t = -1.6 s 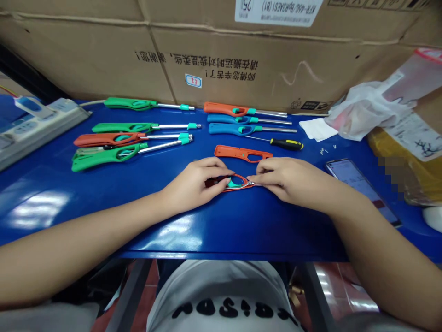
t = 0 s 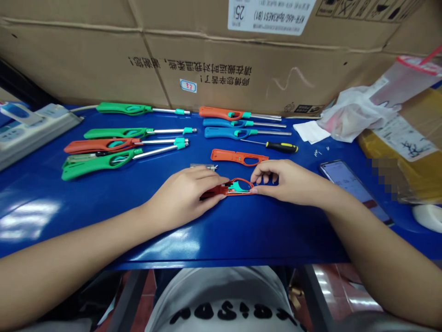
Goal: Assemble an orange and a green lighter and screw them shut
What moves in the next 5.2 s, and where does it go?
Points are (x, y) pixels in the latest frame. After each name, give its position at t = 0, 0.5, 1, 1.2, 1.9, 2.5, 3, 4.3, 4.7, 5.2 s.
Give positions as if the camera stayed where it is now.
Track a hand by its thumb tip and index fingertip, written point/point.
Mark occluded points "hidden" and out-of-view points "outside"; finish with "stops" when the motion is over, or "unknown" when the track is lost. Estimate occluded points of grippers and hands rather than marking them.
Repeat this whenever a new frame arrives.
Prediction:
small clear gas cartridge: (203, 167) (203, 167) (203, 167) (203, 167) (203, 167) (203, 167) (203, 167) (205, 172) (216, 182) (217, 186)
left hand: (224, 194)/(231, 185) (225, 196)/(230, 189) (228, 198)/(230, 190) (227, 198)/(230, 191) (227, 199)/(236, 196) (226, 201)/(234, 196) (226, 200)/(234, 195) (215, 172)/(212, 170) (220, 182)/(227, 181) (223, 190)/(231, 187)
right hand: (250, 190)/(253, 186) (241, 196)/(236, 196) (236, 196)/(232, 196) (236, 196)/(233, 197) (256, 196)/(254, 193) (257, 191)/(255, 195) (256, 190)/(252, 193) (239, 196)/(237, 198) (239, 190)/(239, 193) (239, 189)/(238, 192)

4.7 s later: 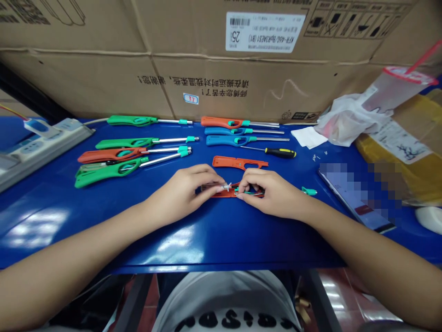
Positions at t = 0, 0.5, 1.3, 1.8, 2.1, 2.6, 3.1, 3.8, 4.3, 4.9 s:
left hand: (222, 188)/(228, 186) (225, 195)/(232, 192) (224, 196)/(233, 190) (225, 196)/(233, 191) (225, 196)/(234, 191) stops

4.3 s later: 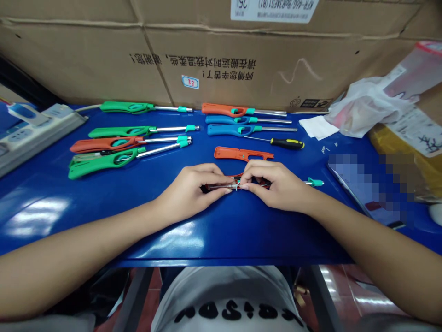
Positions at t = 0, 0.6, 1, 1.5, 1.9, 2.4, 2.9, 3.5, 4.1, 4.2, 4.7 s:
left hand: (230, 191)/(239, 181) (231, 191)/(240, 181) (229, 190)/(238, 181) (231, 191)/(238, 183) (231, 191)/(239, 184) (231, 192)/(240, 184) (231, 191)/(239, 183) (233, 190)/(240, 182) (227, 181)/(236, 173) stops
right hand: (243, 184)/(243, 190) (243, 184)/(244, 189) (242, 184)/(243, 189) (243, 185)/(243, 190) (242, 185)/(244, 190) (242, 184)/(241, 188) (243, 186)/(244, 190) (242, 184)/(244, 189) (258, 168)/(253, 167) (258, 167)/(254, 166) (250, 181)/(236, 178)

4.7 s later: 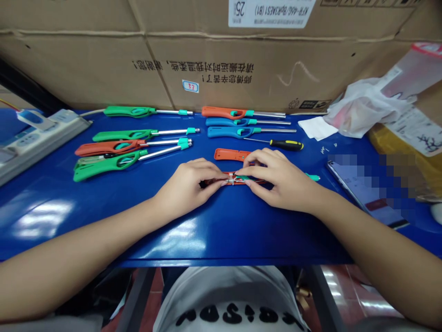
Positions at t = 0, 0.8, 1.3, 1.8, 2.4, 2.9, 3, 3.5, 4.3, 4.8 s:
left hand: (226, 184)/(231, 179) (222, 175)/(227, 172) (223, 176)/(227, 173) (225, 184)/(231, 182) (226, 187)/(230, 185) (225, 187)/(230, 185) (225, 187)/(229, 185) (226, 197)/(241, 185) (227, 195)/(240, 188) (224, 192)/(240, 185)
right hand: (249, 182)/(236, 179) (247, 177)/(239, 167) (249, 176)/(241, 170) (246, 184)/(236, 176) (249, 203)/(233, 187) (247, 205)/(232, 184) (246, 202)/(232, 183) (261, 176)/(264, 179) (262, 182)/(267, 185) (259, 182)/(264, 185)

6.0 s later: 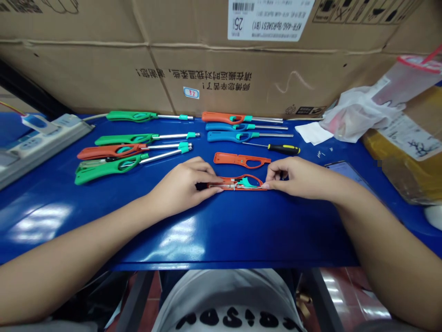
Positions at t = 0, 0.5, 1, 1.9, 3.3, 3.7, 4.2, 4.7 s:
orange lighter cover half: (242, 160) (242, 160) (242, 160) (242, 160) (241, 160) (245, 150) (239, 171) (239, 176)
left hand: (221, 189)/(228, 183) (224, 185)/(227, 183) (224, 186)/(225, 180) (223, 186)/(234, 180) (222, 180)/(225, 178) (217, 170)/(225, 150) (222, 185)/(224, 166) (222, 185)/(223, 172)
right hand: (261, 187)/(273, 189) (261, 186)/(272, 189) (259, 186)/(270, 188) (254, 177)/(264, 183) (259, 171)/(256, 169) (266, 150)/(268, 153) (254, 170)/(248, 156) (251, 184)/(245, 173)

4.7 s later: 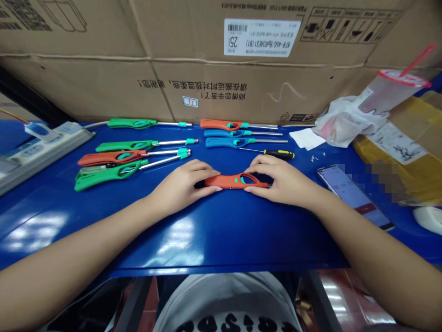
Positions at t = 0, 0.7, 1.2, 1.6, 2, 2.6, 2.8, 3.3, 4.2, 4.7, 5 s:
orange lighter body with metal nozzle: (240, 184) (239, 186) (237, 188) (236, 181) (235, 184) (236, 189) (236, 189) (237, 189) (240, 174) (250, 182) (251, 188)
orange lighter cover half: (236, 181) (235, 183) (234, 185) (232, 178) (229, 183) (231, 188) (231, 188) (232, 188) (233, 172) (241, 180) (242, 187)
left hand: (220, 189)/(221, 177) (217, 192)/(220, 179) (222, 195)/(227, 187) (217, 189)/(222, 182) (224, 185)/(218, 198) (228, 196)/(236, 186) (229, 195)/(235, 187) (231, 195)/(236, 187) (213, 162)/(218, 166) (220, 184)/(223, 175) (222, 190)/(225, 180)
right hand: (248, 189)/(242, 178) (245, 190)/(240, 180) (245, 191)/(241, 188) (252, 184)/(249, 181) (250, 184)/(244, 176) (240, 196)/(230, 184) (240, 193)/(231, 189) (236, 194)/(232, 190) (251, 177)/(256, 182) (273, 155)/(275, 146) (282, 155)/(279, 150)

